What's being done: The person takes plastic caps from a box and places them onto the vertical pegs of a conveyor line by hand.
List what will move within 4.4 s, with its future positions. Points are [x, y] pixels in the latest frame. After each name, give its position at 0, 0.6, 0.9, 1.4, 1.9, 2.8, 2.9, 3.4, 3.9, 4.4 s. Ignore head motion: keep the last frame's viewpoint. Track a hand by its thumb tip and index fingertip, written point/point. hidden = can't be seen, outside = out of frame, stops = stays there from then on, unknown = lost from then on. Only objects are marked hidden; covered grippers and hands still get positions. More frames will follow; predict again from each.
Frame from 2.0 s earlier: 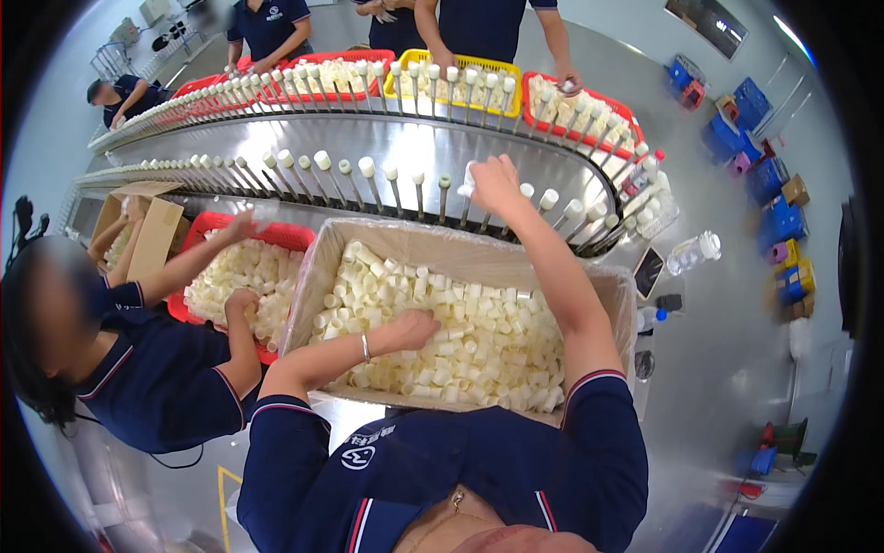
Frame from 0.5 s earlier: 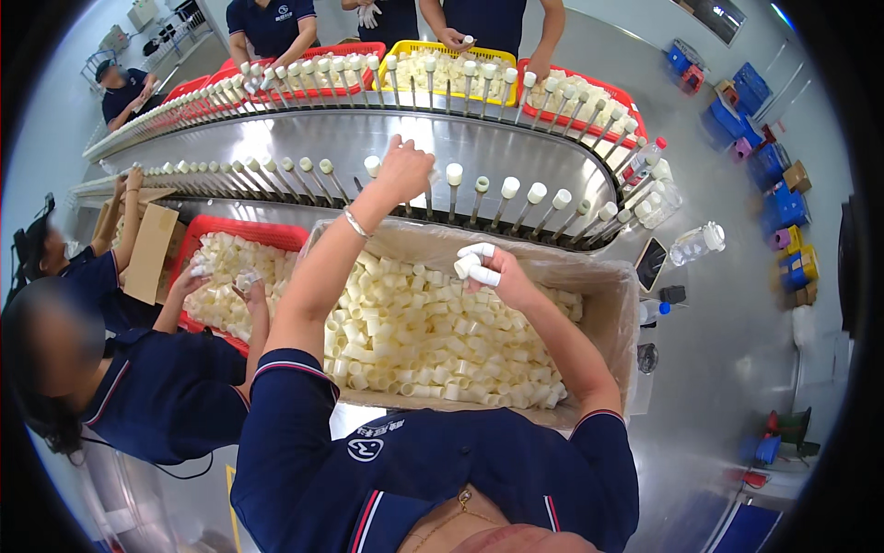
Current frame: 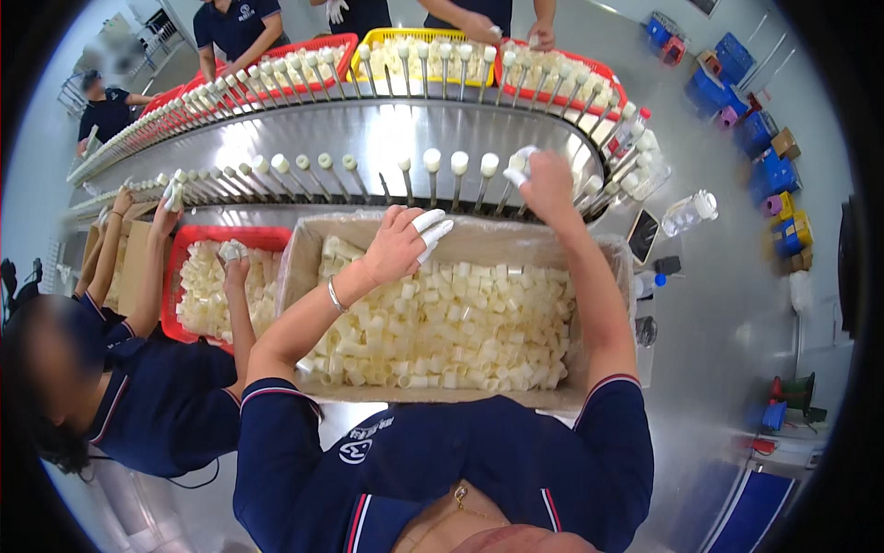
white plastic cap: [521, 163] [593, 180] [623, 177] hidden hidden hidden hidden hidden hidden hidden
white plastic cap: hidden hidden hidden hidden [449, 266] [404, 147] hidden hidden hidden hidden
white plastic cap: hidden hidden hidden hidden hidden hidden hidden [451, 297] [389, 186] [449, 158]
white plastic cap: hidden hidden hidden hidden hidden hidden hidden hidden [461, 284] [486, 215]
left hand: [429, 243]/[448, 222] [434, 287]/[441, 282] [429, 297]/[438, 289] [419, 294]/[428, 288] [455, 283]/[455, 259] [415, 180]/[428, 166] [439, 231]/[458, 221] [439, 309]/[449, 299] [405, 214]/[409, 186] [442, 163]/[445, 157]
right hand: [512, 170]/[523, 157] [577, 188]/[586, 168] [619, 184]/[623, 168] [630, 187]/[633, 179] [514, 311]/[510, 306] [485, 169]/[481, 164] [494, 176]/[491, 168] [471, 316]/[476, 305] [454, 299]/[456, 285] [482, 229]/[479, 203]

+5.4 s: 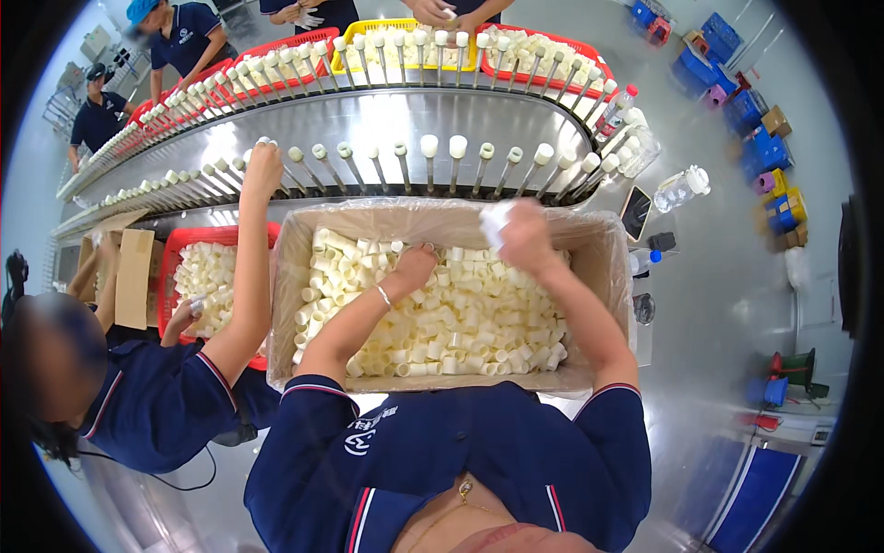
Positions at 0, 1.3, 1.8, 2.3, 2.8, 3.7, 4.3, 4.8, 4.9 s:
white plastic cap: hidden hidden hidden [419, 252] [375, 156] hidden hidden hidden hidden
white plastic cap: hidden hidden hidden hidden hidden hidden [420, 259] [362, 174] [333, 147]
left hand: [422, 268]/[433, 257] [422, 150]/[423, 144] [406, 275]/[413, 270] [420, 263]/[419, 248] [393, 160]/[387, 142] [413, 275]/[421, 269] [418, 271]/[419, 256] [374, 198]/[374, 162] [354, 176]/[351, 153]
right hand: [494, 225]/[497, 213] [465, 152]/[466, 135] [452, 255]/[448, 246] [443, 277]/[445, 264] [439, 265]/[435, 248] [473, 212]/[477, 201] [453, 282]/[446, 277] [455, 288]/[449, 278] [456, 289]/[450, 279]

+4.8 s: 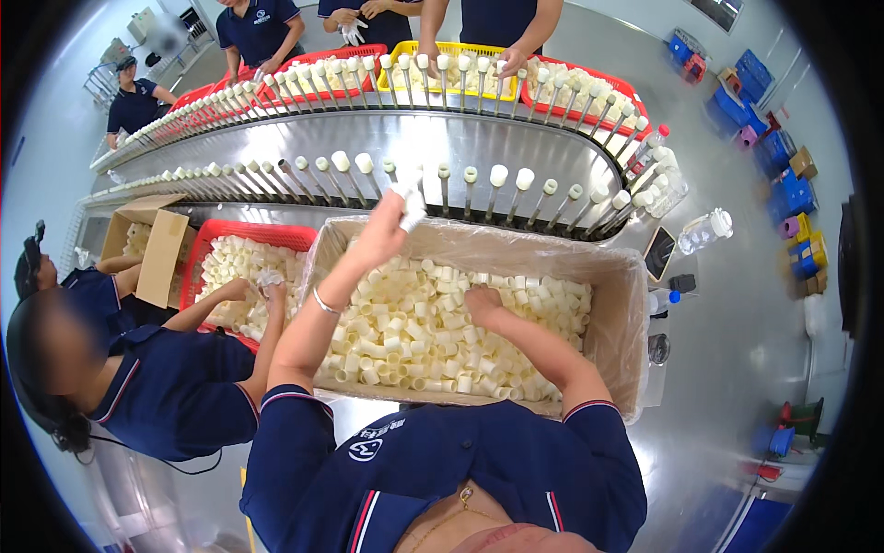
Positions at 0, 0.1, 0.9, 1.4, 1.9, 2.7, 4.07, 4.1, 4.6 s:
white plastic cap: [402, 191] [376, 162] hidden hidden hidden hidden hidden hidden hidden
white plastic cap: hidden hidden hidden hidden [466, 283] [446, 158] hidden hidden hidden
white plastic cap: hidden hidden hidden hidden hidden hidden [432, 208] [420, 196] [441, 163]
left hand: [411, 216]/[415, 182] [394, 192]/[393, 170] [463, 227]/[483, 212] [455, 303]/[459, 299] [469, 295]/[469, 276] [437, 173]/[449, 162] [456, 244]/[453, 227] [446, 229]/[443, 212] [439, 171]/[442, 157]
right hand: [478, 312]/[473, 301] [478, 313]/[474, 303] [547, 185]/[546, 178] [495, 295]/[500, 292] [491, 300]/[495, 288] [519, 183]/[520, 175] [493, 336]/[484, 329] [491, 338]/[482, 331] [486, 279]/[487, 260]

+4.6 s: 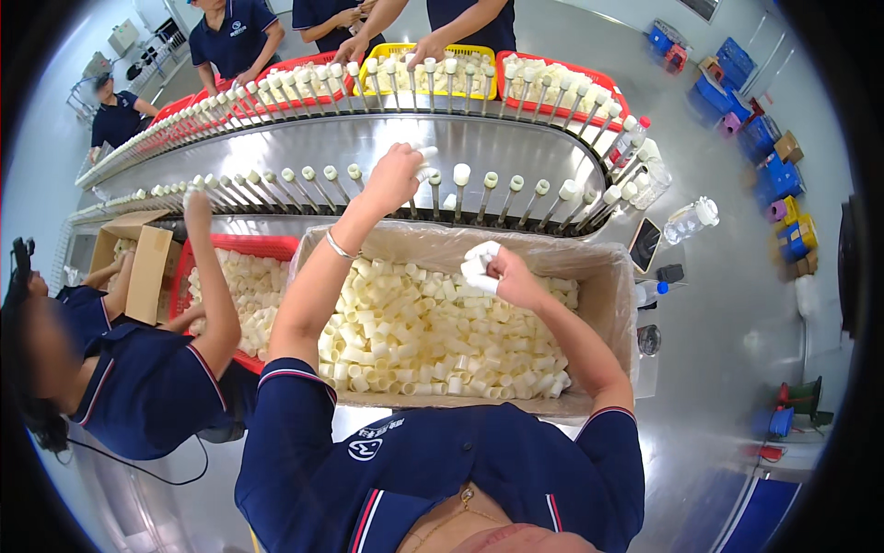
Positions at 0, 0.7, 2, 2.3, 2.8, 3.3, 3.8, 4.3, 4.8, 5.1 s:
white plastic cap: [474, 268] [530, 192] hidden hidden hidden hidden hidden hidden hidden hidden
white plastic cap: hidden hidden [423, 296] [426, 259] [356, 176] [386, 156] hidden hidden hidden hidden
white plastic cap: hidden hidden hidden hidden hidden hidden [471, 261] [455, 195] [488, 157] [524, 171]
left hand: [417, 174]/[420, 160] [499, 210]/[506, 167] [420, 302]/[427, 298] [416, 256]/[429, 243] [378, 202]/[378, 176] [382, 169]/[383, 160] [410, 316]/[425, 299] [396, 342]/[395, 330] [391, 341]/[394, 333] [387, 336]/[390, 330]
right hand: [469, 280]/[470, 261] [520, 200]/[521, 178] [488, 277]/[481, 266] [502, 297]/[499, 292] [499, 286]/[499, 280] [497, 300]/[498, 296] [478, 262]/[462, 251] [451, 203]/[446, 186] [495, 177]/[496, 172] [515, 182]/[525, 175]

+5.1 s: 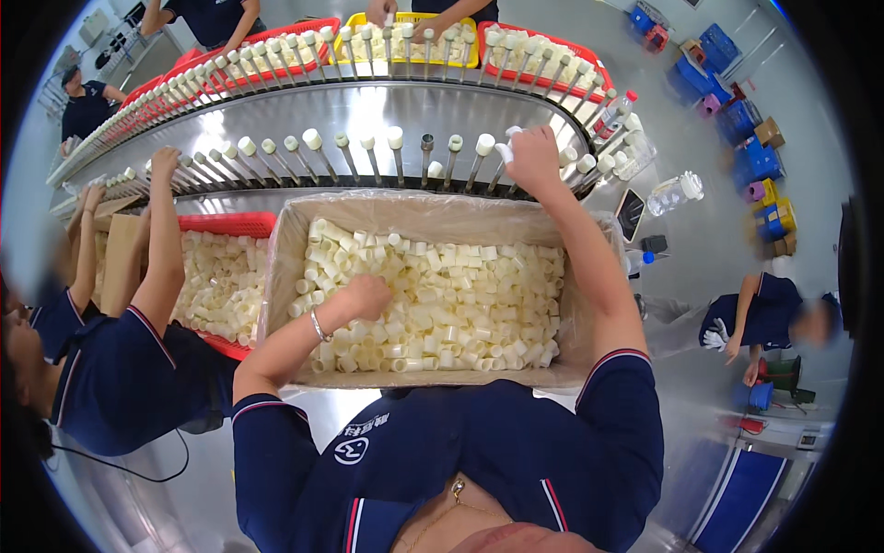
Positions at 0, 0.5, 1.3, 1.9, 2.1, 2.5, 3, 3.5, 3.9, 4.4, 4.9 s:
white plastic cap: hidden [397, 264] [389, 133] hidden hidden hidden hidden hidden hidden hidden hidden
white plastic cap: hidden hidden [460, 227] [546, 138] hidden hidden hidden hidden hidden hidden hidden
white plastic cap: hidden hidden hidden hidden hidden [432, 251] [337, 132] [372, 130] hidden hidden hidden
white plastic cap: hidden hidden hidden hidden hidden hidden [449, 252] [500, 182] [542, 146] hidden hidden
left hand: [373, 311]/[375, 304] [389, 278]/[398, 267] [384, 142]/[386, 130] [430, 237]/[449, 223] [411, 268]/[421, 263] [430, 261]/[433, 250] [344, 151]/[343, 134] [362, 139]/[370, 132] [418, 226]/[438, 208] [434, 291]/[441, 282] [434, 300]/[442, 292]
right hand: [503, 149]/[513, 142] [492, 286]/[487, 276] [455, 242]/[461, 224] [531, 160]/[535, 150] [487, 234]/[484, 226] [479, 285]/[473, 276] [447, 263]/[444, 244] [506, 182]/[494, 173] [532, 151]/[541, 144] [506, 219]/[511, 206] [474, 280]/[469, 270]

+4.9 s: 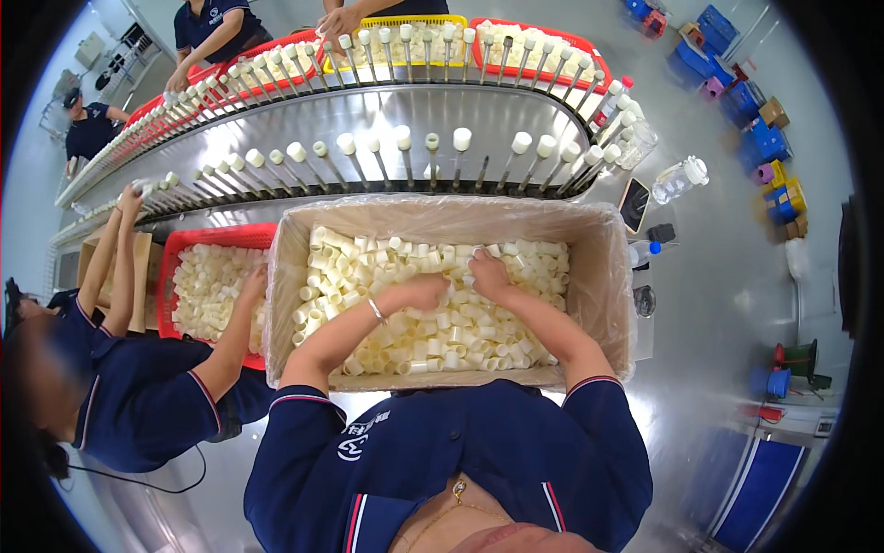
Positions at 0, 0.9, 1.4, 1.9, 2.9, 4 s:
white plastic cap: hidden [346, 145] [382, 143] hidden hidden hidden
white plastic cap: hidden [439, 240] [461, 142] hidden hidden hidden
white plastic cap: hidden hidden hidden hidden [464, 225] [547, 143]
left hand: [437, 301]/[446, 292] [358, 150]/[353, 134] [391, 179]/[397, 159] [400, 276]/[405, 268] [290, 152]/[285, 137] [404, 247]/[423, 234]
right hand: [478, 279]/[473, 269] [437, 249]/[434, 229] [472, 152]/[473, 147] [455, 281]/[461, 267] [455, 240]/[452, 216] [543, 153]/[553, 146]

